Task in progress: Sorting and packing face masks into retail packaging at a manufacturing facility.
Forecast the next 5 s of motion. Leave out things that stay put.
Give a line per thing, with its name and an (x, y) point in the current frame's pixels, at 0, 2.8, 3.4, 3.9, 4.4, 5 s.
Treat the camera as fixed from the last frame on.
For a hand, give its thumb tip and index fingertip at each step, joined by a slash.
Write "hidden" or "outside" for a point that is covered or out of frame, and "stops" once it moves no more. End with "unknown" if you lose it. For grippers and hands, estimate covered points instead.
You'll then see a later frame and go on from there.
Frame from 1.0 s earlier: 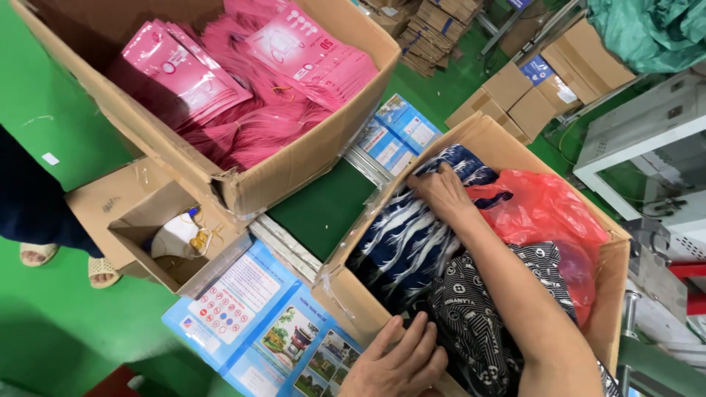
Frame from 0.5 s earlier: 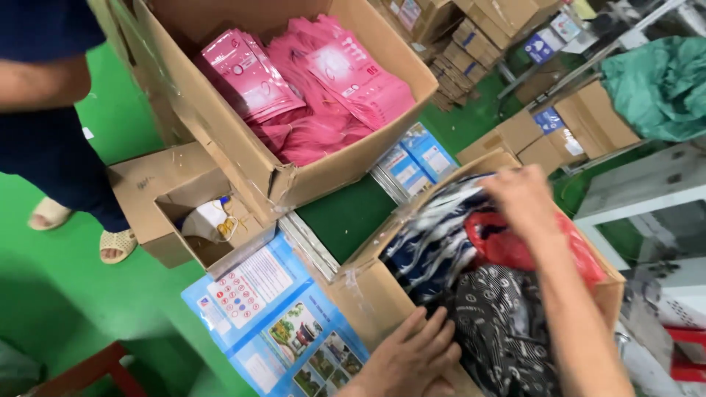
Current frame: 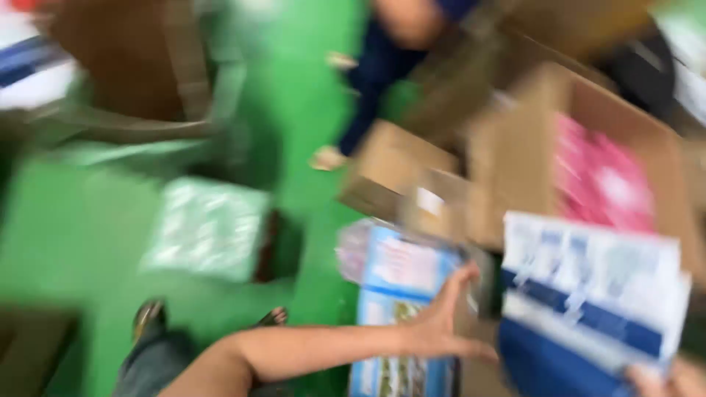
left hand: (485, 356)/(466, 271) outside outside outside outside outside

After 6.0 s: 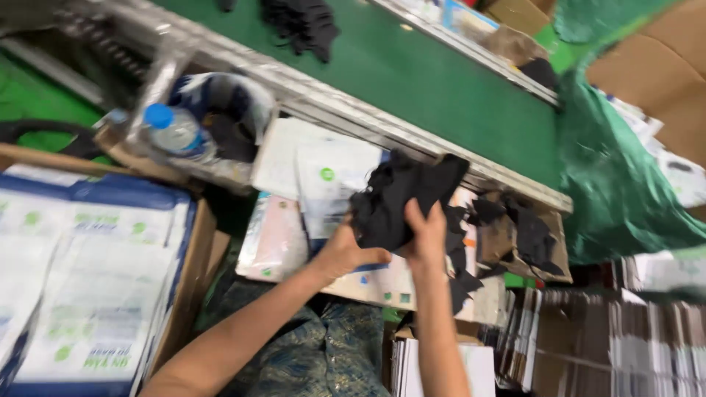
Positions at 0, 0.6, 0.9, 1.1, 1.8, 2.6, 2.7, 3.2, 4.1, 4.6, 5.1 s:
bundle of black face masks: (403, 198) (437, 292) (438, 295) (432, 320) (395, 279) (450, 288) (466, 302) (523, 358) (493, 383) hidden hidden
white and blue mask pouch: (334, 193) (334, 193) (334, 193) (334, 193) (338, 209) (426, 249) (443, 260) (467, 295) (505, 354) outside outside
left hand: (386, 250)/(376, 205) (435, 311)/(459, 255) (432, 310)/(466, 266) (424, 318)/(469, 301) (364, 242)/(363, 238) (417, 258)/(445, 221) (427, 265)/(457, 228) (464, 276)/(477, 218) (496, 366)/(542, 361) outside outside
right hand: (408, 202)/(415, 184) (422, 302)/(442, 278) (414, 305)/(435, 280) (420, 297)/(455, 263) (385, 300)/(397, 277) (437, 288)/(462, 279) (457, 300)/(480, 292) (486, 339)/(503, 337) outside/(496, 391) outside outside

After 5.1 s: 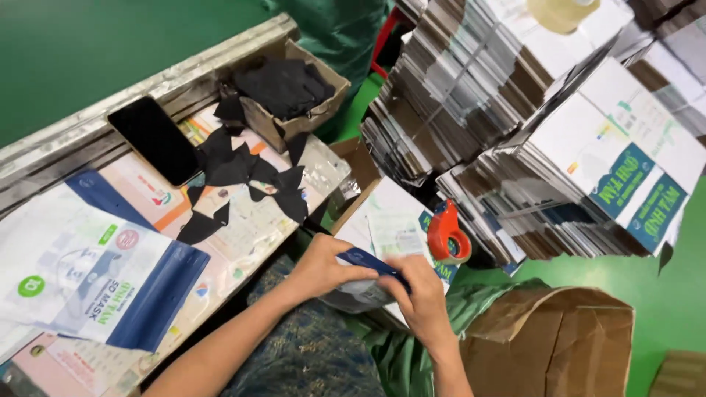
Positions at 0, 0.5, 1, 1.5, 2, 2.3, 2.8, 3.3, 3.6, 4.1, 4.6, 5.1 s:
white and blue mask pouch: (364, 281) (314, 258) (237, 185) (211, 200) (228, 200) stops
bundle of black face masks: hidden hidden outside outside (328, 254) (236, 229) (244, 284) (251, 299) (263, 241) (206, 259) (263, 261) hidden
white and blue mask pouch: (97, 281) (97, 281) (97, 281) (97, 281) (97, 281) (97, 281) (97, 281) (97, 281) (118, 284) (152, 253) (253, 283) (244, 264)
left hand: (371, 279)/(371, 266) (297, 243)/(294, 241) outside outside (145, 278)/(171, 253) (231, 292)/(225, 242) (243, 292)/(202, 249) (230, 306)/(224, 256) (177, 286)/(170, 283) (168, 267)/(141, 241) (258, 296)/(233, 239) (250, 265)/(244, 249)
right hand: (380, 280)/(388, 260) (328, 272)/(367, 218) (244, 180)/(252, 146) (217, 188)/(216, 174) (296, 199)/(282, 194) (279, 221)/(286, 198) (261, 272)/(247, 238) (260, 281)/(246, 260) (263, 263)/(264, 237) (221, 259)/(218, 236) (281, 268)/(276, 260) (268, 255)/(262, 248)

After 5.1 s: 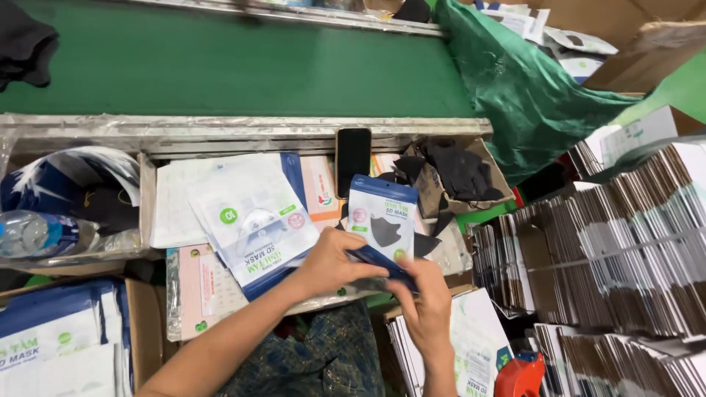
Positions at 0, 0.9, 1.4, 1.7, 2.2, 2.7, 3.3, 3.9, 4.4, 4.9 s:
white and blue mask pouch: (375, 270) (380, 194) (393, 201) (375, 194) stops
bundle of black face masks: hidden outside (41, 51) (135, 49) (372, 277) (345, 254) (339, 298) (392, 273) (346, 280) (370, 266)
white and blue mask pouch: (256, 232) (256, 232) (256, 232) (256, 232) (256, 232) (256, 232) (256, 232) (264, 231) (263, 233) (290, 240)
left hand: (383, 274)/(385, 259) (307, 152)/(296, 142) (156, 88)/(117, 20) (167, 67)/(162, 50) (273, 215)/(280, 190) (341, 287)/(340, 263) (331, 298)/(334, 239) (304, 266)/(298, 256) (300, 262)/(297, 258) (321, 236)/(319, 232)
right hand: (398, 275)/(399, 267) (384, 215)/(426, 188) (407, 221)/(407, 212) (378, 225)/(382, 216) (381, 236)/(380, 206) (367, 266)/(392, 240) (335, 290)/(347, 246) (374, 283)/(385, 266) (333, 292)/(339, 274) (352, 270)/(360, 253)

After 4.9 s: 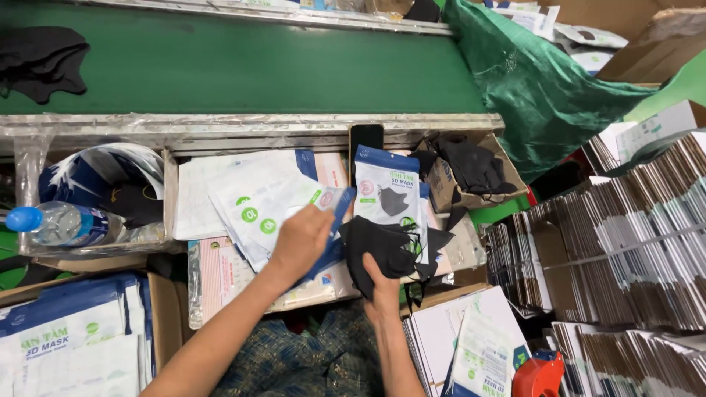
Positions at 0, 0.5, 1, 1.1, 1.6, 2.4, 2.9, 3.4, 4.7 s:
white and blue mask pouch: (406, 224) (406, 224) (406, 224) (406, 224) (406, 224) (406, 224) (406, 224) (375, 245) hidden
white and blue mask pouch: (387, 190) (387, 190) (387, 190) (387, 190) (387, 190) (387, 190) (383, 203) (378, 217) hidden
bundle of black face masks: (381, 251) (379, 251) (389, 252) (408, 253) (402, 276) hidden hidden hidden hidden
white and blue mask pouch: (303, 226) (336, 231) (340, 235) (349, 227) (379, 286) (389, 268) (388, 192) (385, 191) hidden
black fabric scraps: (437, 243) (437, 243) (437, 243) (437, 243) (437, 243) (437, 243) (437, 243) (437, 243) (395, 214)
left hand: (333, 223)/(332, 220) (343, 239)/(344, 238) (348, 236)/(350, 236) (347, 232)/(349, 229) (388, 290)/(393, 243) (400, 263)/(398, 256) (372, 179)/(355, 160) (368, 210)/(342, 170) (356, 236)/(349, 218)
right hand: (363, 259)/(371, 244) (364, 255)/(367, 248) (373, 257)/(381, 245) (380, 258)/(388, 246) (390, 293)/(395, 285) (409, 268)/(412, 263) (387, 209)/(422, 193) (386, 209)/(409, 187) (407, 264)/(428, 250)

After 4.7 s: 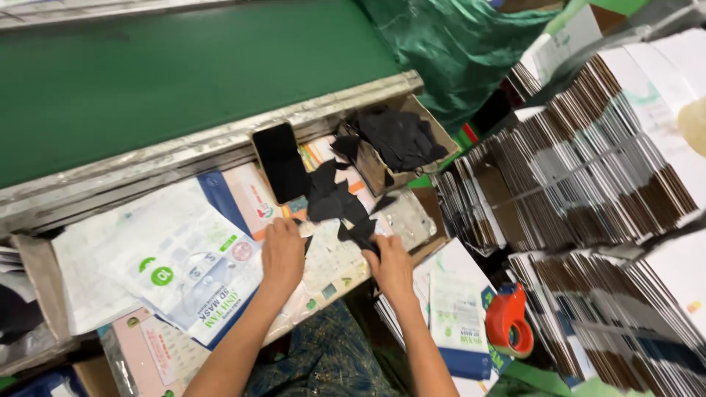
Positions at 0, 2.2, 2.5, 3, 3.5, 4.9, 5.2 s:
black fabric scraps: (336, 206) (319, 195) stops
bundle of black face masks: hidden outside (199, 168) (309, 200) (330, 320) (338, 279) (365, 256)
white and blue mask pouch: (196, 285) (196, 285) (196, 285) (196, 285) (196, 285) (196, 285) (207, 264)
left hand: (302, 242)/(290, 226) outside (173, 175)/(182, 145) (162, 228)/(224, 216) (207, 232)/(248, 224) (315, 301)/(319, 279) (264, 303)/(263, 287)
right hand: (362, 254)/(380, 233) (295, 219)/(308, 168) (217, 176)/(218, 114) (326, 205)/(328, 185) (365, 303)/(353, 281) (342, 285)/(340, 270) (352, 272)/(364, 241)

